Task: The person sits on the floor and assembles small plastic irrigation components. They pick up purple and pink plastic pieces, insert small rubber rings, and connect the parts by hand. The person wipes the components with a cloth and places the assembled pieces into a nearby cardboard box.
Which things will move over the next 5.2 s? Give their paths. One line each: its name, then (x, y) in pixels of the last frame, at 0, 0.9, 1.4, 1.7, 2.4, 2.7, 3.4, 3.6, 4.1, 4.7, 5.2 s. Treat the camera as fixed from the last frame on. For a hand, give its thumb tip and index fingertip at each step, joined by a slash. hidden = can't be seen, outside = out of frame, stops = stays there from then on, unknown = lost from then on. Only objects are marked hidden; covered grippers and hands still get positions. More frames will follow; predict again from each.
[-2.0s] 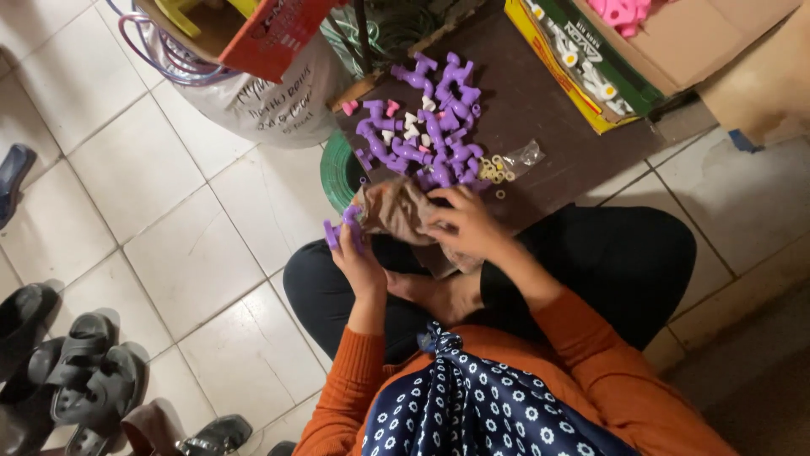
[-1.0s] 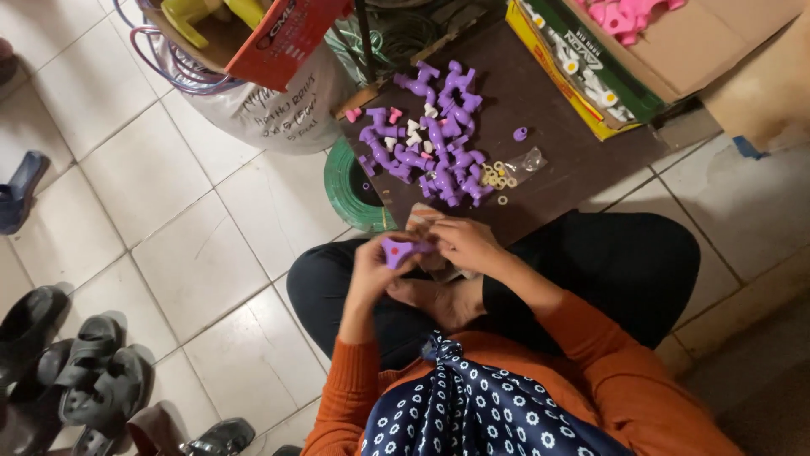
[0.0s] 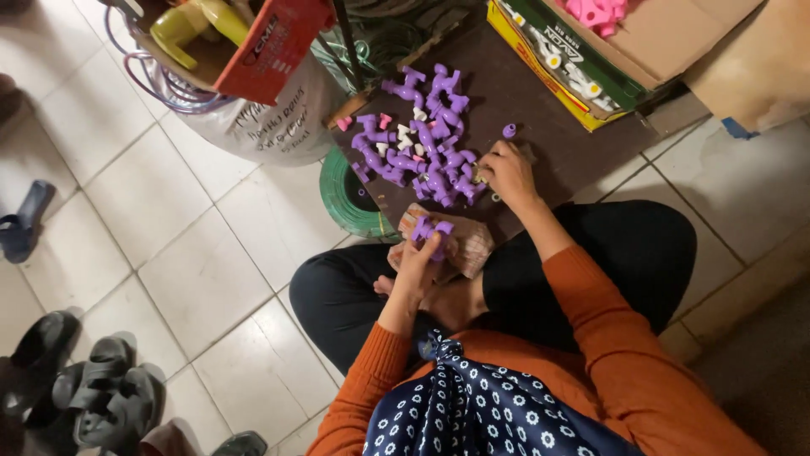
purple plastic tap body: (432, 236) (438, 246) (446, 247) (438, 262) (439, 269) (433, 270) (436, 276) (438, 277) (436, 269) (436, 258) (440, 258)
small purple spout piece: (509, 130) (509, 130) (509, 130) (509, 130) (509, 130) (509, 130) (509, 130) (509, 130) (509, 130) (428, 218) (411, 239)
small cream rubber ring: hidden (439, 221) (436, 226) (424, 236) (429, 241) (423, 238) (423, 246) (424, 248) (428, 237) (428, 224) hidden
left hand: (439, 229)/(435, 221) (427, 229)/(429, 209) (431, 233)/(430, 213) (431, 242)/(431, 220) (426, 242)/(439, 224) (416, 240)/(436, 225) (422, 243)/(441, 226) (423, 244)/(442, 226) (419, 242)/(439, 227) (419, 228)/(438, 214) (422, 229)/(440, 216)
right hand: (480, 171)/(482, 166) (439, 222)/(439, 209) (434, 227)/(435, 210) (427, 234)/(424, 225) (426, 234)/(421, 227) (478, 158)/(477, 144) (416, 258)/(410, 245) (415, 260)/(409, 246) (487, 142)/(487, 125) (427, 222)/(419, 218) (406, 243)/(401, 241)

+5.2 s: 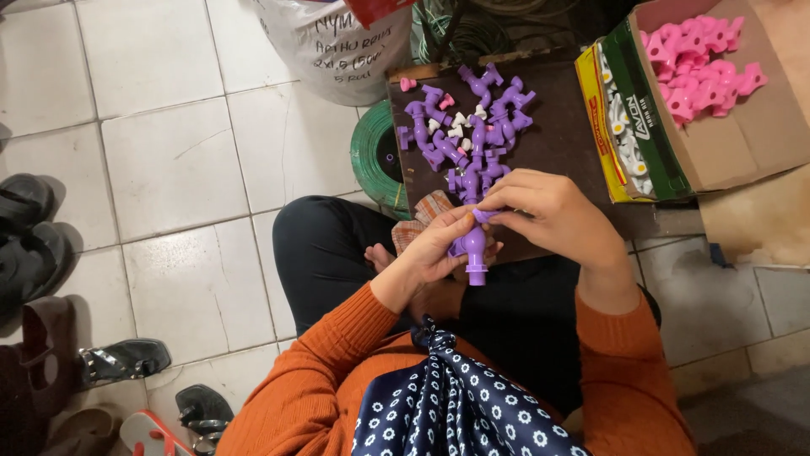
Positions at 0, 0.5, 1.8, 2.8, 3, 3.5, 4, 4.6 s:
purple plastic tap body: (475, 247) (475, 247) (473, 237) (473, 239) (472, 240) (474, 232) (476, 229) (472, 217)
small purple spout piece: (483, 214) (484, 214) (483, 200) hidden hidden (481, 196) stops
left hand: (474, 212)/(490, 208) (473, 211)/(489, 208) (467, 207)/(478, 201) (466, 205)/(477, 208) (466, 205)/(480, 206) (460, 202)/(469, 197) (470, 204)/(472, 191) (472, 208)/(460, 193)
right hand: (484, 216)/(481, 212) (484, 216)/(481, 211) (472, 205)/(474, 194) (477, 214)/(473, 210) (479, 214)/(474, 211) (471, 206)/(476, 188) stops

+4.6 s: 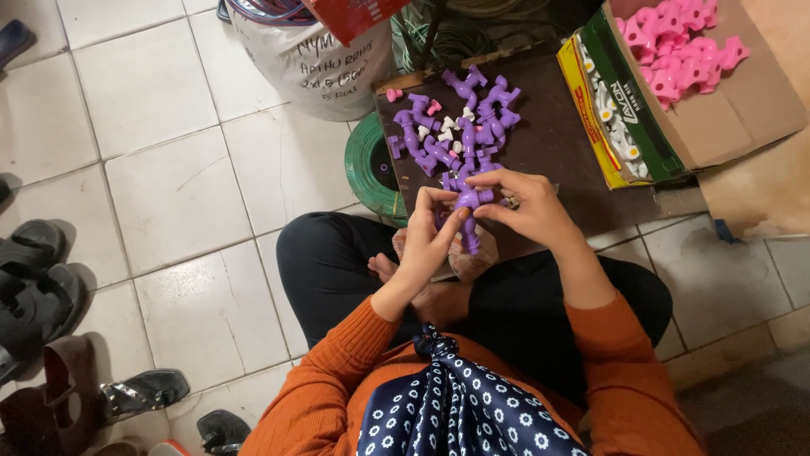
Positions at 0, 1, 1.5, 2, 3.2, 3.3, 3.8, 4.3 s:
purple plastic tap body: (467, 219) (470, 223) (461, 236) (470, 236) (475, 226) (466, 216) (501, 183) (558, 186)
left hand: (466, 210)/(453, 196) (467, 206)/(464, 191) (470, 206)/(478, 201) (471, 211)/(470, 199) (470, 201)/(467, 188) (456, 184)/(457, 172) (481, 176)/(486, 163) (524, 181)/(512, 153)
right hand: (469, 209)/(468, 187) (469, 205)/(467, 187) (466, 208)/(467, 194) (467, 198)/(478, 198) (470, 193)/(483, 185) (466, 206)/(487, 176) (511, 204)/(511, 192) (558, 204)/(570, 183)

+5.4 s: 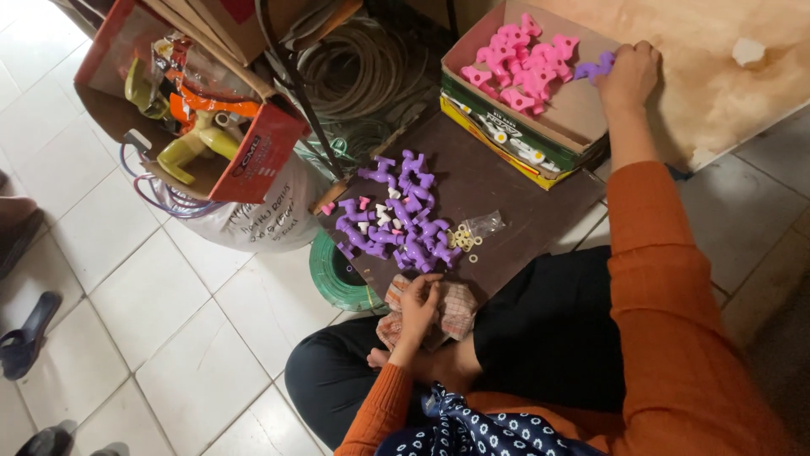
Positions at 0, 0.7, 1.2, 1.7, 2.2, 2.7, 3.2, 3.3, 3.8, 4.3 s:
purple plastic tap body: (596, 68) (590, 76) (591, 74) (597, 75) (602, 84) stops
striped beige cloth: (433, 312) (433, 312) (433, 312) (433, 312) (433, 312) (433, 312) (433, 312) (433, 312) (404, 312) (378, 289)
purple plastic tap body: hidden hidden hidden hidden (415, 193) (415, 193) (419, 198) (404, 244) (349, 304) (389, 314)
left hand: (436, 282)/(441, 277) (437, 285)/(442, 280) (438, 284)/(443, 279) (437, 285)/(441, 279) (437, 286)/(441, 280) (432, 287)/(435, 283) (400, 282)/(403, 274) (375, 279)/(382, 265) (361, 311)/(344, 295) (403, 303)/(390, 291)
right hand: (590, 70)/(615, 57) (599, 91)/(609, 60) (604, 88)/(615, 49) (602, 79)/(622, 44) (553, 103)/(562, 112) (420, 196)/(423, 179) (427, 196)/(430, 193) (410, 237)/(408, 232) (412, 319)/(410, 307) (388, 289)/(381, 271)

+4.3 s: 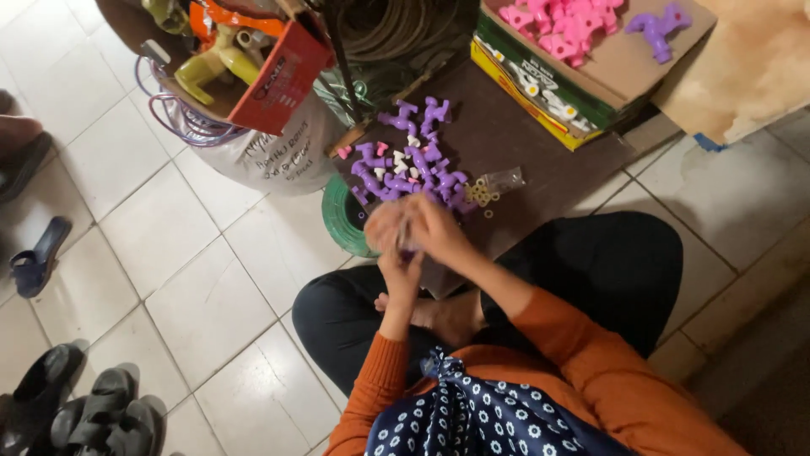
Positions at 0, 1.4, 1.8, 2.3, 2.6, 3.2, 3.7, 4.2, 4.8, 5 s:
striped beige cloth: (395, 225) (406, 195) (411, 201) (414, 201) (395, 222) (388, 236) stops
purple plastic tap body: (405, 251) (425, 231) (413, 227) (401, 223) (351, 223) (414, 234) (424, 234) (418, 236) (440, 276) (438, 270)
left hand: (420, 241)/(408, 227) (415, 207)/(400, 190) (406, 208)/(417, 201) (396, 213)/(384, 199) (358, 229)/(325, 213) (427, 240)/(412, 225) (438, 236)/(433, 217) (404, 227)/(402, 218) (425, 247)/(440, 245) (425, 243)/(439, 248)
right hand: (408, 223)/(402, 204) (422, 203)/(432, 178) (416, 224)/(423, 192) (433, 225)/(425, 199) (428, 237)/(426, 212) (480, 178)/(476, 168) (478, 187)/(474, 181) (450, 201)/(451, 193) (424, 262)/(427, 260) (423, 246)/(426, 244)

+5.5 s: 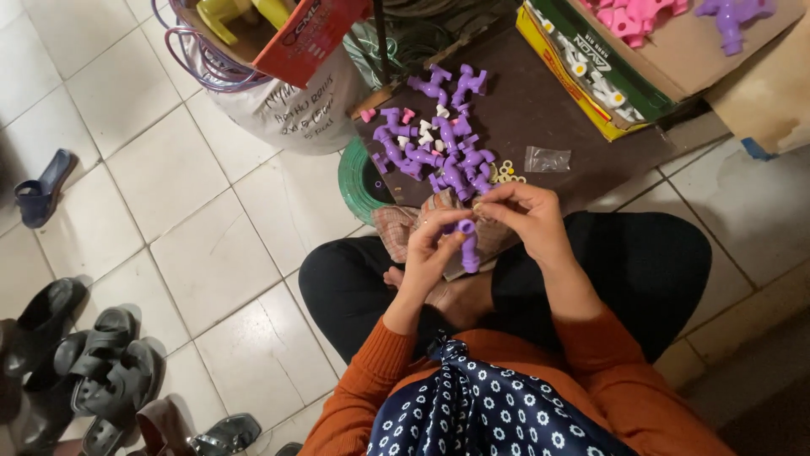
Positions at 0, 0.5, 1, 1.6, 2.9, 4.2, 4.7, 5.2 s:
purple plastic tap body: (468, 246) (473, 250) (468, 253) (447, 251) (390, 232) (439, 257) (436, 265) (434, 266)
small cream rubber ring: (477, 209) (467, 226) (459, 231) hidden (375, 209) hidden hidden hidden
small purple spout piece: hidden hidden hidden hidden hidden (431, 222) (426, 238) (427, 242)
left hand: (466, 235)/(468, 212) (459, 234)/(461, 213) (460, 238)/(461, 216) (440, 234)/(440, 220) (369, 209)/(380, 201) (433, 220)/(441, 206) (432, 228)/(439, 220) (431, 229)/(437, 223)
right hand: (476, 207)/(481, 198) (467, 221)/(470, 210) (459, 230)/(465, 218) (438, 227)/(443, 215) (425, 126)/(418, 124) (432, 233)/(424, 220) (439, 243)/(417, 235) (434, 250)/(416, 239)

